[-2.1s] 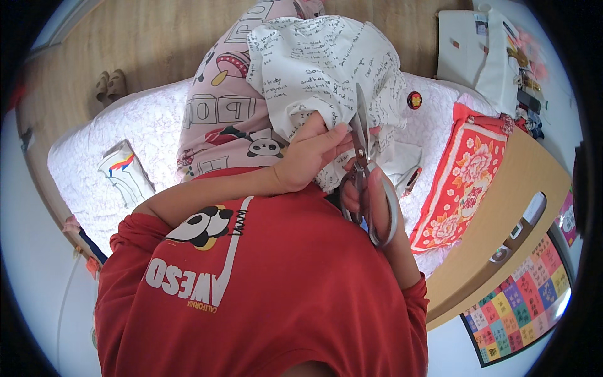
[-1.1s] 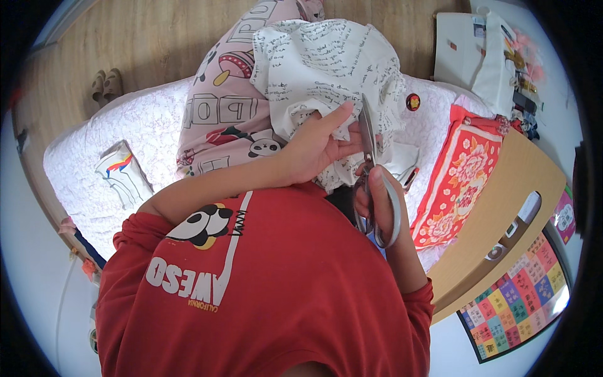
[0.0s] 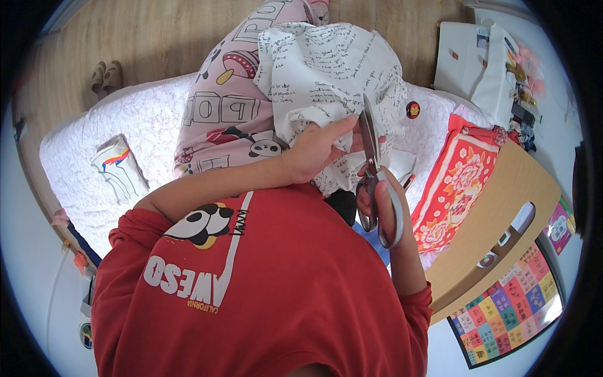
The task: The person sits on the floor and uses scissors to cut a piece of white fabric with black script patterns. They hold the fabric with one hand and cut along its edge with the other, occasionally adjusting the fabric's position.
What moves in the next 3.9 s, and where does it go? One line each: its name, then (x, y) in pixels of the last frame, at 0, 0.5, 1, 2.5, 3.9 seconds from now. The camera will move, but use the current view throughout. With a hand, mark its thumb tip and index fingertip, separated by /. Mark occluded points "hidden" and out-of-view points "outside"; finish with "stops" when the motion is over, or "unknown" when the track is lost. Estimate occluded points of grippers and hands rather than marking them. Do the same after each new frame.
large gray-handled scissors: (372, 170) (372, 167) (374, 173) (381, 158) (386, 147)
left hand: (351, 115)/(370, 117) (352, 126)/(366, 128) (355, 131)/(369, 133) (359, 141)/(374, 141) (362, 156)/(376, 150)
right hand: (379, 178)/(360, 176) (386, 171)/(359, 175) (381, 172)/(361, 185) (389, 155)/(370, 169) (396, 142)/(371, 159)

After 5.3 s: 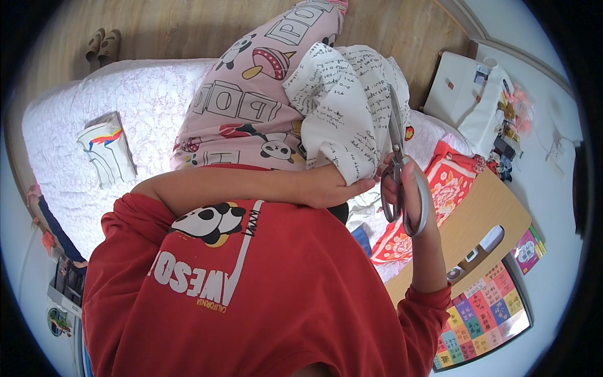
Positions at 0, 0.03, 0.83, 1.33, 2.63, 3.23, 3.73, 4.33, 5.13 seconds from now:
white fabric with black script: (349, 108) (349, 108) (353, 100) (353, 96) (358, 105) (357, 98) (356, 97) stops
large gray-handled scissors: (398, 158) (398, 158) (396, 150) (388, 153) (375, 183) (375, 175) (372, 173) (380, 170) (376, 169)
left hand: (375, 185)/(388, 171) (375, 186)/(388, 170) (356, 93)/(362, 95) (366, 98)/(371, 102) (357, 95)/(371, 95) (359, 96)/(375, 95) (357, 89)/(373, 90) (366, 102)/(379, 96) (360, 109)/(370, 93)
right hand: (408, 158)/(386, 166) (407, 158)/(386, 166) (403, 149)/(383, 156) (396, 152)/(376, 158) (386, 193)/(362, 189) (384, 181)/(359, 179) (378, 181)/(357, 177) (387, 174)/(362, 171) (388, 174)/(359, 172)

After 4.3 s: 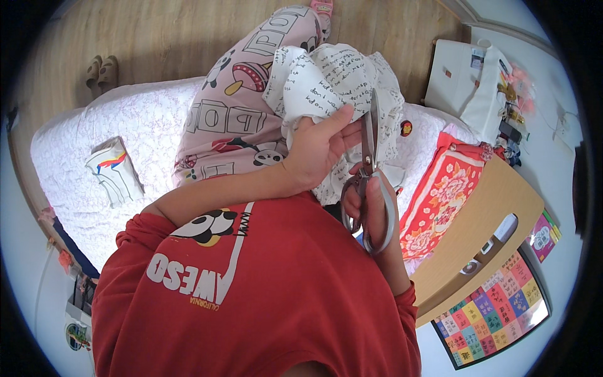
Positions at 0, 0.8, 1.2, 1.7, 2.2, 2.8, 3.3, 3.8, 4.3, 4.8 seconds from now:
white fabric with black script: (335, 100) (333, 96) (334, 96) (333, 96) (331, 95) (332, 96) (345, 102) (345, 106) (359, 105) (363, 107)
large gray-handled scissors: (367, 171) (364, 169) (363, 163) (367, 161) (369, 156) (373, 155) (407, 145) (389, 111) (457, 203) (383, 197)
left hand: (345, 104)/(360, 95) (340, 111)/(351, 94) (343, 118)/(353, 99) (340, 121)/(355, 106) (341, 121)/(360, 110) (342, 125)/(362, 116) (327, 75)/(336, 78) (316, 71)/(322, 74) (362, 109)/(371, 107) (369, 103)/(382, 102)
right hand: (373, 174)/(351, 174) (375, 174)/(348, 174) (376, 168)/(347, 170) (375, 163)/(352, 171) (374, 162)/(356, 165) (391, 161)/(360, 165) (380, 150)/(402, 137) (380, 111)/(400, 102) (452, 209)/(445, 193) (386, 220)/(368, 190)

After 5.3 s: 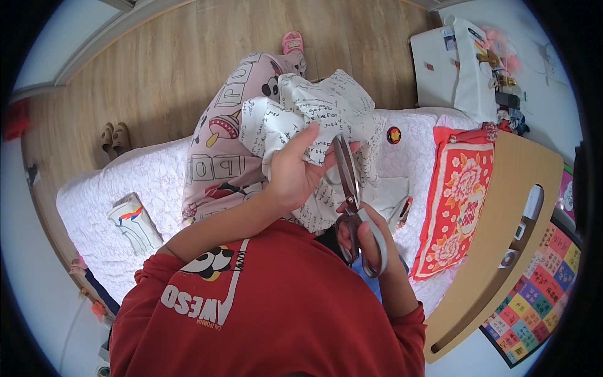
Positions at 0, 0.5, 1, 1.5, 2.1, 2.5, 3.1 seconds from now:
white fabric with black script: (316, 123) (316, 130) (315, 132) (314, 135) (314, 138) (315, 137) (308, 133)
large gray-handled scissors: (351, 207) (350, 202) (352, 203) (353, 206) (355, 213) (374, 210) (358, 124)
left hand: (312, 124)/(335, 117) (319, 140)/(339, 127) (320, 146)/(340, 129) (319, 153)/(339, 140) (322, 162)/(342, 153) (304, 155)/(310, 140) (273, 128)/(281, 123)
right hand: (360, 224)/(339, 211) (360, 213)/(334, 206) (352, 213)/(336, 212) (359, 217)/(338, 212) (360, 217)/(343, 227) (362, 225)/(373, 208) (354, 127)/(368, 111)

